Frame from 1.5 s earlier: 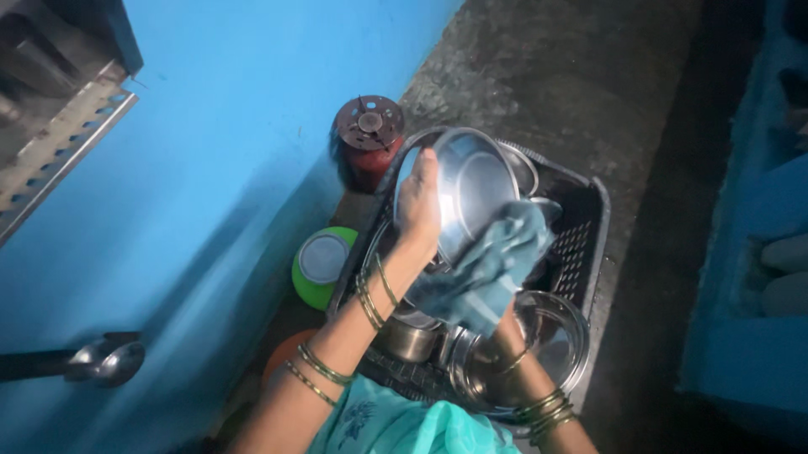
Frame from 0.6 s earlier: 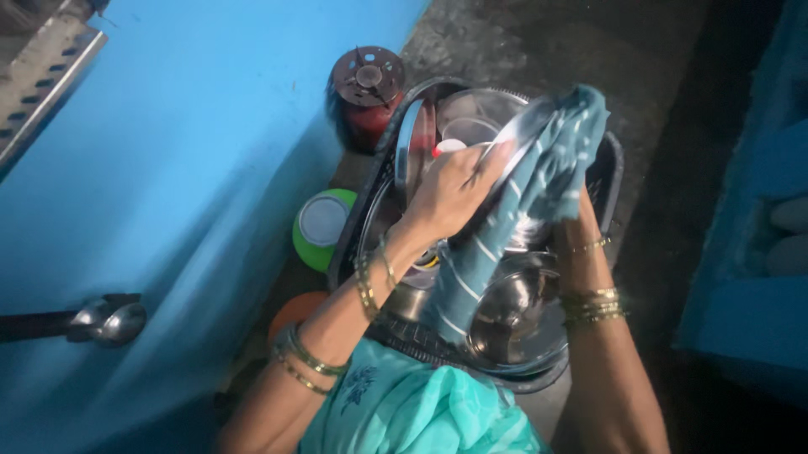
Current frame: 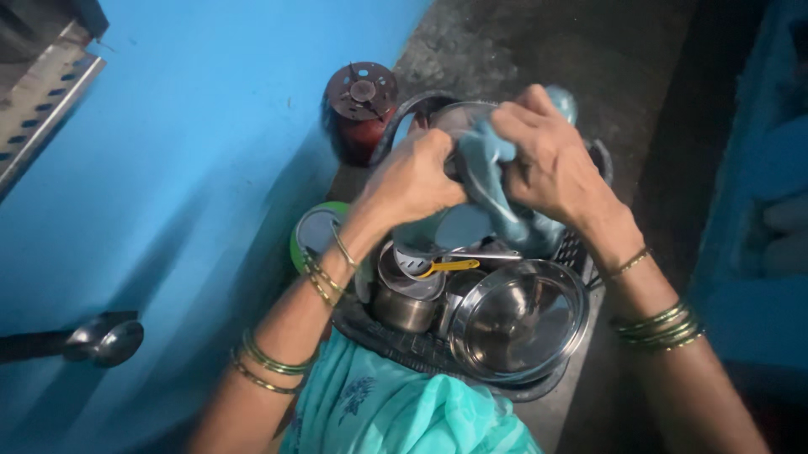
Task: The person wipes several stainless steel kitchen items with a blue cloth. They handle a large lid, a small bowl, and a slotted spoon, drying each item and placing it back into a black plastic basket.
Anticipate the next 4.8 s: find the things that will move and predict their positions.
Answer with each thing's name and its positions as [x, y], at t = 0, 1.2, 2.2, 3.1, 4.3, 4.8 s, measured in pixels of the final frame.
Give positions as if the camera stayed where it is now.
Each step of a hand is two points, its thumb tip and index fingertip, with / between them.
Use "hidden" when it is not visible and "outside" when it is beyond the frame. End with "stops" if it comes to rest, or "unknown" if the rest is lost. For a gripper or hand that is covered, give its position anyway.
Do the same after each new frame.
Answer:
round stainless steel plate: [470, 202] [450, 221] [468, 178] [457, 180] [464, 183] [468, 180]
blue cloth with white stripes: [502, 177] [501, 177] [501, 214] [488, 251] [489, 245] [481, 198]
left hand: [479, 192]/[454, 169] [479, 197]/[456, 171] [435, 131]/[427, 141] [409, 144]/[420, 148] [429, 142]/[429, 178] [456, 147]/[461, 143]
right hand: [511, 155]/[498, 140] [498, 165]/[498, 145] [438, 243]/[443, 210] [474, 233]/[486, 213] [478, 216]/[493, 193] [463, 173]/[473, 144]

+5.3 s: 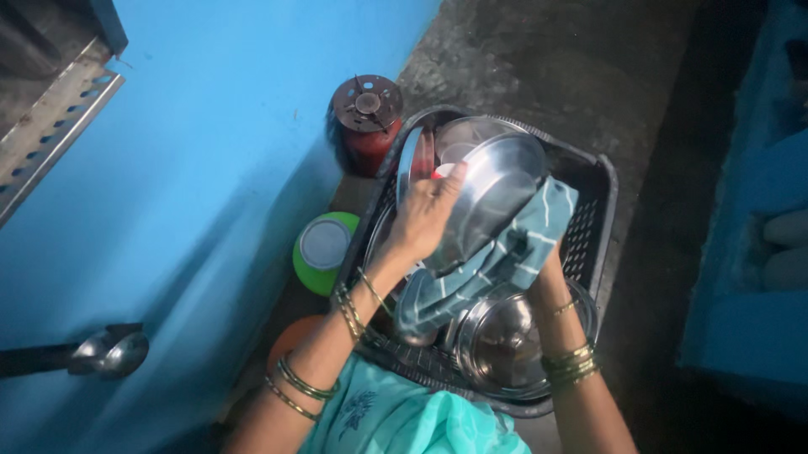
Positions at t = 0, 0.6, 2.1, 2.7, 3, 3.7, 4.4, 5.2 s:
round stainless steel plate: [486, 202] [448, 222] [491, 261] [482, 223] [470, 200] [473, 199] [486, 190] [501, 219]
blue cloth with white stripes: [505, 259] [521, 277] [550, 205] [529, 214] [483, 246] [500, 212] [485, 264] [555, 231]
left hand: [460, 168]/[448, 208] [419, 204]/[431, 171] [476, 230]/[474, 222] [466, 192]/[464, 190] [437, 170]/[439, 161] [435, 158]/[444, 155] [458, 140]/[453, 132] [515, 216]/[505, 183]
right hand: [529, 213]/[521, 208] [537, 233]/[527, 232] [513, 156]/[511, 166] [535, 155]/[550, 143] [482, 232]/[500, 201] [501, 200]/[523, 168] [512, 232]/[502, 189] [561, 145]/[554, 151]

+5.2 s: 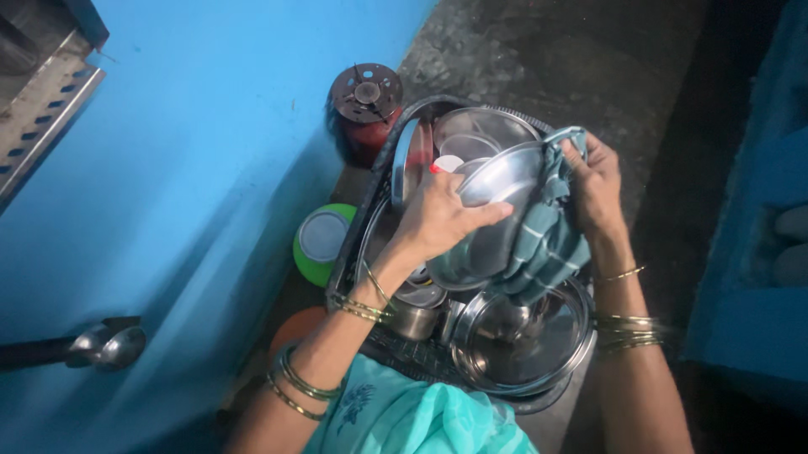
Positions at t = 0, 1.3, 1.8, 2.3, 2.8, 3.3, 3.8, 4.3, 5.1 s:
round stainless steel plate: [495, 214] [513, 191] [493, 221] [468, 182] [473, 177] [502, 182] [463, 194] [467, 188] [492, 265]
blue cloth with white stripes: [550, 227] [558, 203] [541, 198] [472, 261] [496, 208] [528, 239] [566, 244] [506, 253] [559, 221]
left hand: [507, 212]/[498, 178] [499, 212]/[484, 183] [521, 195]/[477, 209] [423, 138]/[427, 186] [481, 143]/[460, 196] [434, 144]/[437, 183] [425, 183]/[433, 126] [435, 149]/[443, 128] [488, 232]/[483, 224]
right hand: [558, 138]/[551, 145] [600, 113]/[586, 136] [559, 104]/[549, 132] [500, 233]/[509, 208] [513, 124]/[512, 103] [602, 174]/[575, 178] [671, 174]/[605, 188] [450, 248]/[455, 206] [507, 159]/[506, 180]

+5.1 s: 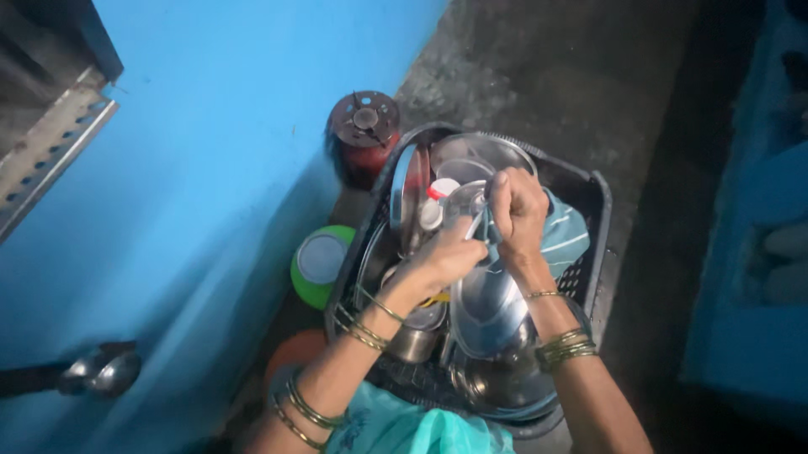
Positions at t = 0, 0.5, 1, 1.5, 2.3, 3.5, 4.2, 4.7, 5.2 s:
round stainless steel plate: [489, 280] [501, 276] [477, 213] [477, 225] [479, 208] [488, 187] [495, 217] [485, 239] [482, 194]
blue cloth with white stripes: [553, 237] [555, 223] [487, 256] [509, 260] [507, 256] [495, 255] [502, 254] [533, 229] [477, 265]
left hand: [484, 247]/[480, 239] [490, 237]/[490, 218] [454, 184]/[451, 166] [453, 188]/[460, 181] [428, 167]/[424, 158] [453, 146]/[439, 138] [502, 195]/[480, 218] [502, 178]/[458, 214] [426, 156]/[430, 166]
right hand: [503, 177]/[502, 196] [519, 174]/[516, 187] [489, 228]/[527, 212] [479, 204]/[486, 161] [482, 270]/[467, 217] [521, 233]/[536, 205] [560, 160]/[555, 146] [541, 165]/[540, 148] [499, 236]/[530, 207]

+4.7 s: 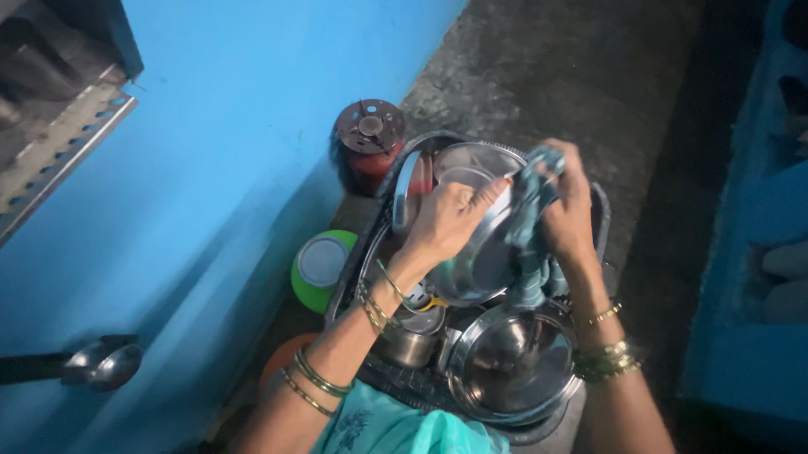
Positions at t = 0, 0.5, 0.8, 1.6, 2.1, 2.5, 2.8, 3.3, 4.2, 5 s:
round stainless steel plate: [486, 242] [482, 199] [477, 217] [482, 200] [484, 188] [446, 224] [452, 205] [470, 229] [470, 190] [462, 182]
blue cloth with white stripes: [533, 233] [478, 268] [477, 254] [506, 268] [490, 278] [477, 312] [509, 254] [499, 232] [508, 214] [459, 298]
left hand: [503, 182]/[460, 217] [429, 162]/[432, 172] [461, 175]/[473, 199] [428, 157]/[436, 168] [442, 152]/[440, 157] [417, 173]/[423, 176] [423, 174]/[435, 179] [446, 178]/[472, 184] [433, 171]/[455, 162] [404, 155]/[439, 150]
right hand: [541, 171]/[539, 154] [500, 240]/[529, 212] [475, 208]/[488, 164] [531, 240]/[530, 236] [527, 245]/[526, 217] [501, 299]/[470, 265] [549, 220]/[548, 179] [471, 237]/[483, 193] [446, 229]/[447, 181] [500, 233]/[521, 231]

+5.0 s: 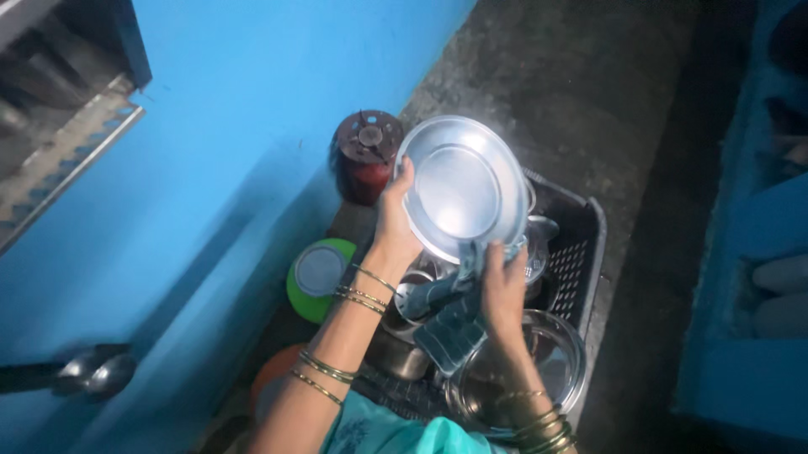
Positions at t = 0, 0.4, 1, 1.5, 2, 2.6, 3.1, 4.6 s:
round stainless steel plate: [461, 189] [502, 205] [481, 237] [485, 219] [483, 216] [492, 209] [488, 225] [480, 207]
blue cloth with white stripes: [457, 303] [575, 210] [482, 275] [522, 224] [519, 260] [528, 246] [525, 278] [512, 287]
left hand: [406, 162]/[439, 158] [448, 195]/[448, 192] [485, 184]/[501, 198] [459, 151]/[491, 166] [458, 161]/[487, 174] [463, 151]/[498, 155] [439, 156]/[474, 182] [452, 156]/[469, 134]
right hand: [497, 239]/[516, 238] [570, 202]/[590, 162] [490, 251]/[501, 211] [539, 209]/[526, 205] [472, 256]/[487, 220] [554, 204]/[534, 206] [555, 254]/[556, 248] [534, 202]/[533, 211]

